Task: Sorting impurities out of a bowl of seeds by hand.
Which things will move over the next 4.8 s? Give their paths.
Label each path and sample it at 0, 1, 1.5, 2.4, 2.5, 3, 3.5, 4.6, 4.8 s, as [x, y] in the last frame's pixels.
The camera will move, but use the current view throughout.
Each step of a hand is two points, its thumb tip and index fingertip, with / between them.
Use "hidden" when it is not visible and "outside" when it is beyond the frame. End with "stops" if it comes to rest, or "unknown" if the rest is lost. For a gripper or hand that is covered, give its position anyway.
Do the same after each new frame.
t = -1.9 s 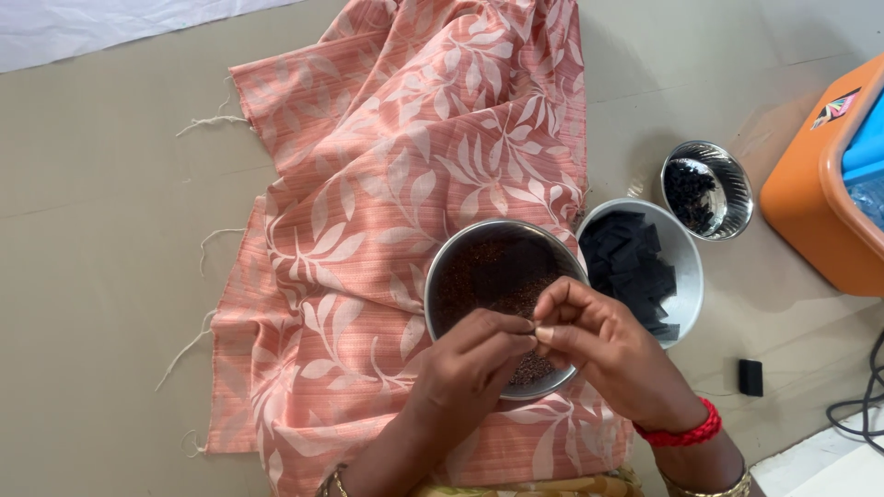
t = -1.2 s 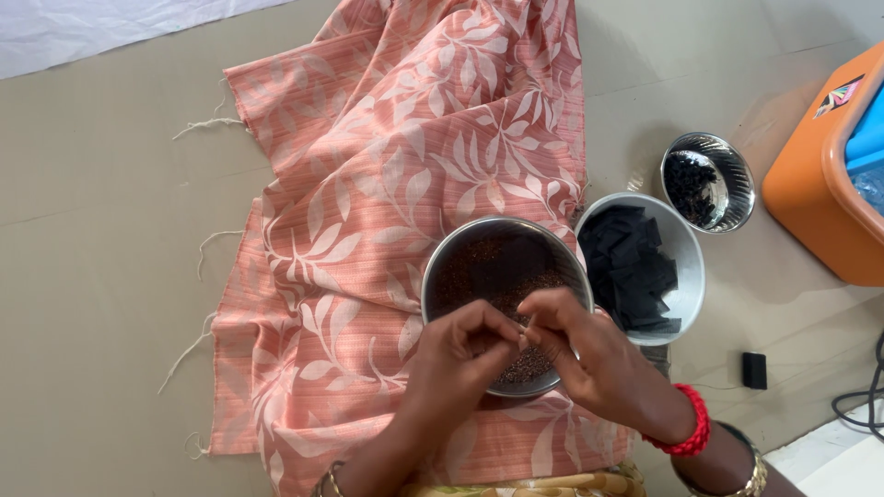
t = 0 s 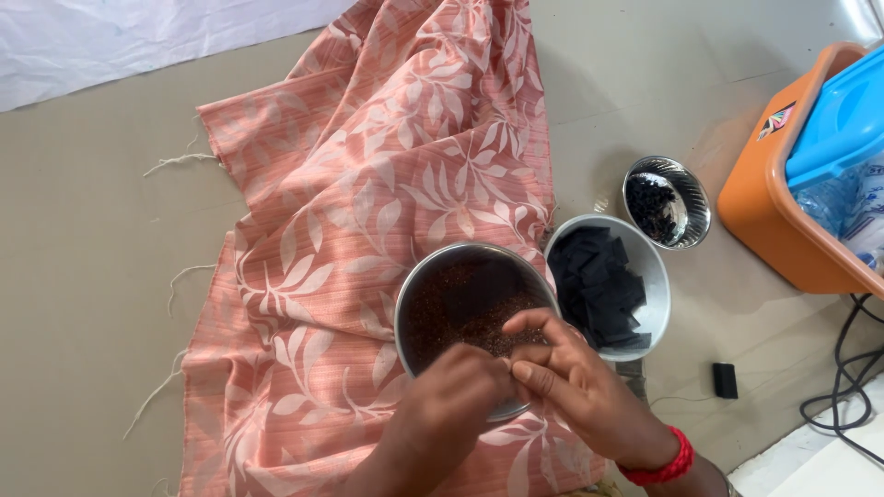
small black mesh bundle: [506, 363] [503, 359] [530, 345] hidden hidden hidden hidden hidden hidden
black mesh fabric piece: [482, 287] [482, 287] [482, 287] [457, 289] [464, 290] [462, 325] [446, 330] [471, 337] [472, 337]
left hand: [498, 387]/[502, 380] [490, 360]/[497, 344] [514, 375]/[516, 346] [446, 339]/[450, 328] [447, 335]/[450, 322] [453, 312]/[459, 309] [437, 316]/[451, 309] [467, 323]/[487, 313] [469, 325]/[488, 314]
right hand: [521, 365]/[509, 332] [517, 372]/[518, 348] [546, 343]/[540, 317] [477, 313]/[457, 286] [488, 301]/[466, 279] [488, 321]/[475, 314] [487, 362]/[485, 355] [501, 339]/[491, 321] [502, 339]/[494, 322]

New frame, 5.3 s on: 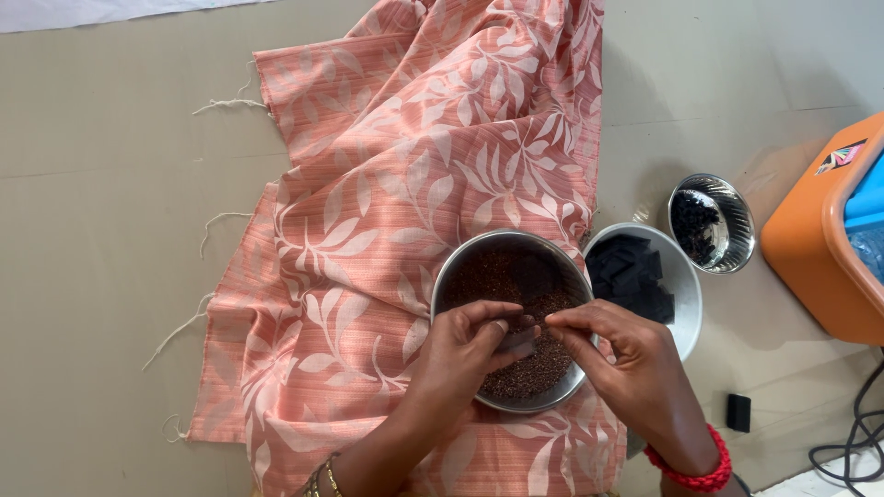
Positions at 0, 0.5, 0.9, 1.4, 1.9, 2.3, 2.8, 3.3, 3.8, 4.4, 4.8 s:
black mesh fabric piece: [518, 335] [522, 349] [525, 347] [534, 343] [532, 341] [529, 337] [522, 330] [547, 339] [546, 344] [541, 342] [532, 345]
left hand: [504, 318]/[523, 314] [512, 338]/[533, 336] [519, 346]/[535, 349] [532, 353]/[527, 347] [519, 347]/[523, 341] [523, 343]/[519, 336] [520, 342]/[518, 305] [528, 352]/[529, 327] [528, 355]/[531, 346] [531, 352]/[534, 342] [527, 346]/[527, 342]
right hand: [559, 337]/[551, 318] [544, 369]/[533, 348] [539, 355]/[535, 338] [547, 349]/[547, 333] [545, 356]/[535, 340] [539, 348]/[533, 334] [539, 343]/[529, 328] [558, 341]/[547, 328] [553, 351]/[539, 336] [555, 348]/[545, 343] [545, 359]/[539, 349]

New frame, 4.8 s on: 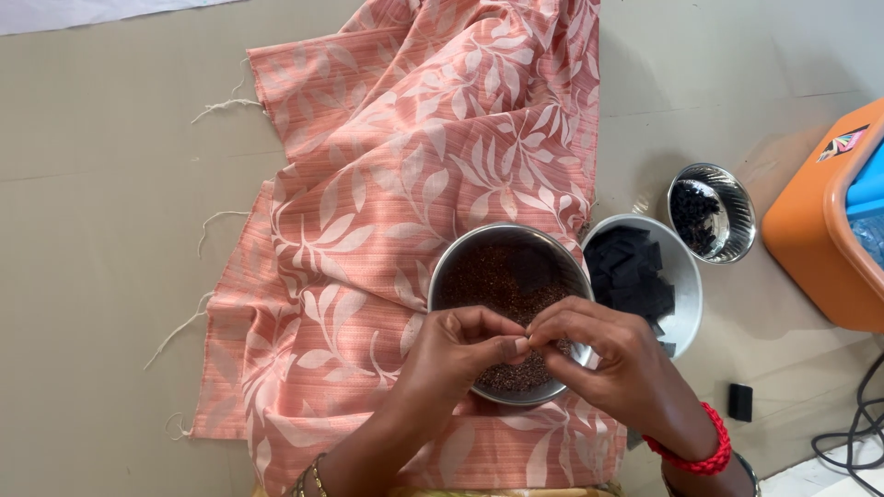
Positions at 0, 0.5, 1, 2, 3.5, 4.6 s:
black mesh fabric piece: [529, 341] [524, 336] [505, 346] [538, 343] [693, 222] hidden
black mesh fabric piece: [532, 264] [532, 264] [532, 264] [532, 264] [532, 264] [495, 316]
left hand: [523, 342]/[524, 338] [524, 345]/[516, 333] [514, 351]/[501, 337] [528, 359]/[531, 351] [506, 337]/[505, 315] [485, 311]/[493, 298]
right hand: [542, 355]/[536, 344] [539, 341]/[532, 330] [543, 376]/[507, 337] [547, 349]/[546, 321] [699, 224]/[706, 212] [516, 356]/[501, 325]

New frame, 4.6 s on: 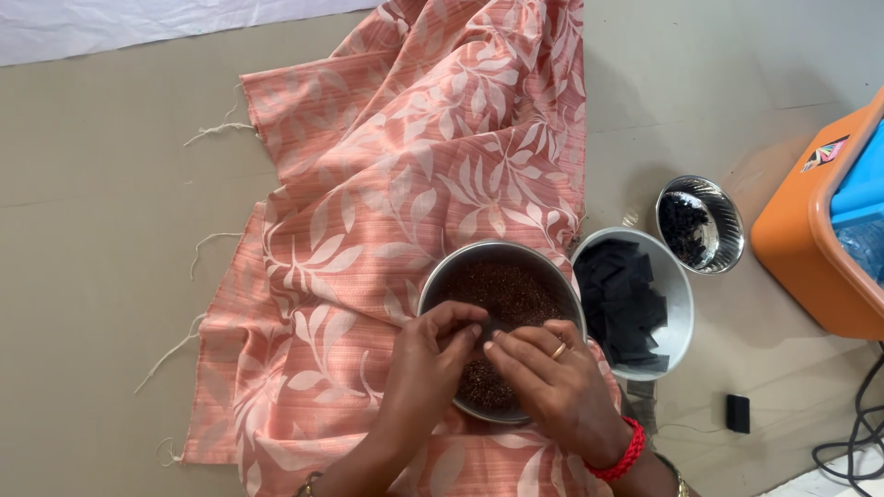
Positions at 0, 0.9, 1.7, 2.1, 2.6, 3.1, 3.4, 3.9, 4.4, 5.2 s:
black mesh fabric piece: [485, 334] [503, 342] [506, 347] [508, 350] [511, 348] [513, 354] [514, 354] [506, 347] [509, 349] [497, 338]
left hand: [476, 328]/[484, 315] [479, 337]/[490, 319] [499, 340]/[510, 322] [499, 340]/[509, 322] [497, 345]/[507, 324] [502, 352]/[511, 332] [501, 353]/[511, 333] [491, 342]/[500, 324] [498, 344]/[507, 325] [482, 333]/[491, 312]
right hand: [507, 373]/[491, 343] [538, 343]/[528, 330] [540, 350]/[524, 324] [539, 351]/[521, 325] [553, 343]/[545, 317] [533, 340]/[524, 328] [540, 335]/[534, 326] [531, 353]/[536, 348] [533, 357]/[528, 331] [527, 362]/[528, 344]

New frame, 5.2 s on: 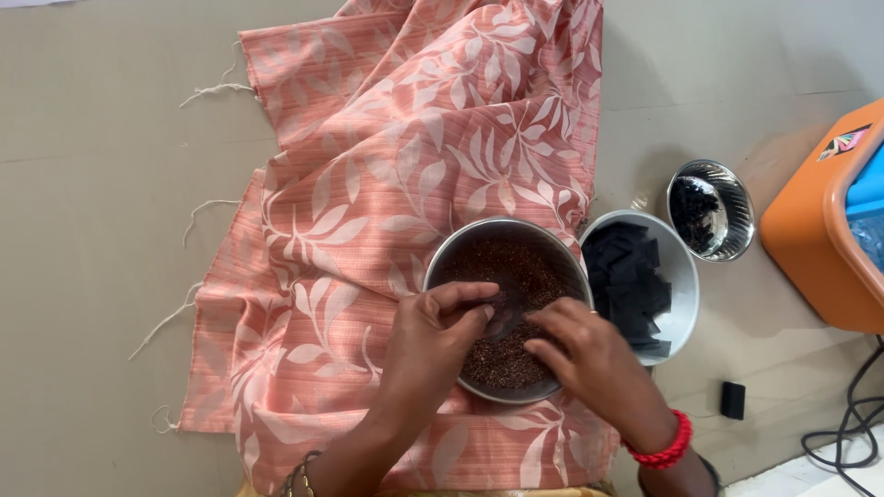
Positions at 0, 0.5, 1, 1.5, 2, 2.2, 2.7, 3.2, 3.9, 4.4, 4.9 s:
left hand: [487, 310]/[497, 289] [480, 309]/[490, 287] [497, 314]/[505, 295] [496, 314]/[505, 296] [495, 309]/[501, 298] [499, 312]/[502, 300] [497, 314]/[507, 311] [502, 314]/[510, 316] [506, 318]/[511, 318] [505, 328]/[503, 319] [507, 329]/[496, 306]
right hand: [531, 342]/[532, 324] [577, 315]/[572, 299] [527, 330]/[516, 309] [518, 347]/[514, 326] [522, 336]/[517, 323] [525, 326]/[519, 315] [526, 321]/[525, 309] [531, 313]/[530, 305] [532, 320]/[533, 302] [530, 334]/[522, 314] [528, 337]/[516, 315]

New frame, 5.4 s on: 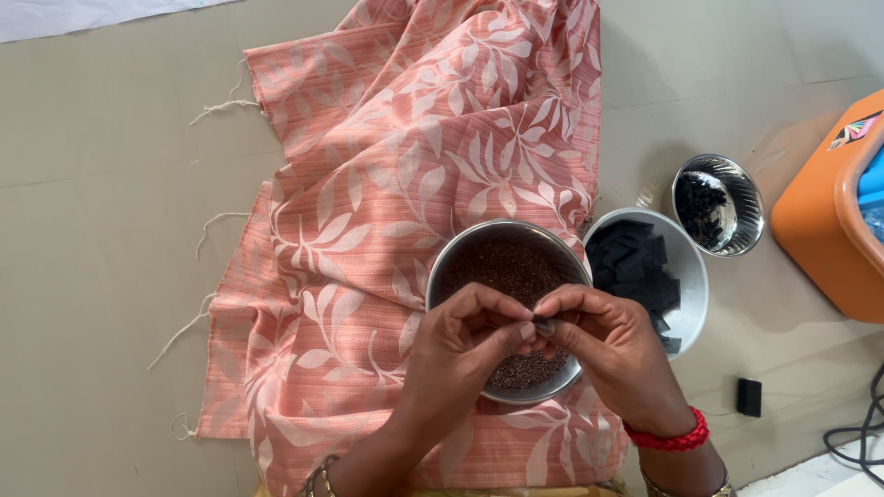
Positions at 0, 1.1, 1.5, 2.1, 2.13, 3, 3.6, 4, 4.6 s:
black mesh fabric piece: [543, 327] [533, 322] [526, 324] [526, 346] [526, 343] hidden hidden [535, 337] hidden
left hand: [524, 330]/[520, 318] [521, 332]/[525, 310] [517, 330]/[523, 323] [522, 346]/[527, 344] [522, 344]/[528, 342] [511, 349]/[508, 341] [517, 367]/[510, 356] [532, 356]/[525, 346] [518, 342]/[508, 335]
right hand: [550, 324]/[540, 315] [545, 326]/[537, 312] [538, 328]/[529, 321] [552, 365]/[536, 352] [552, 363]/[536, 352] [535, 374]/[513, 323] [546, 382]/[509, 335] [541, 341]/[533, 326] [542, 379]/[505, 326]

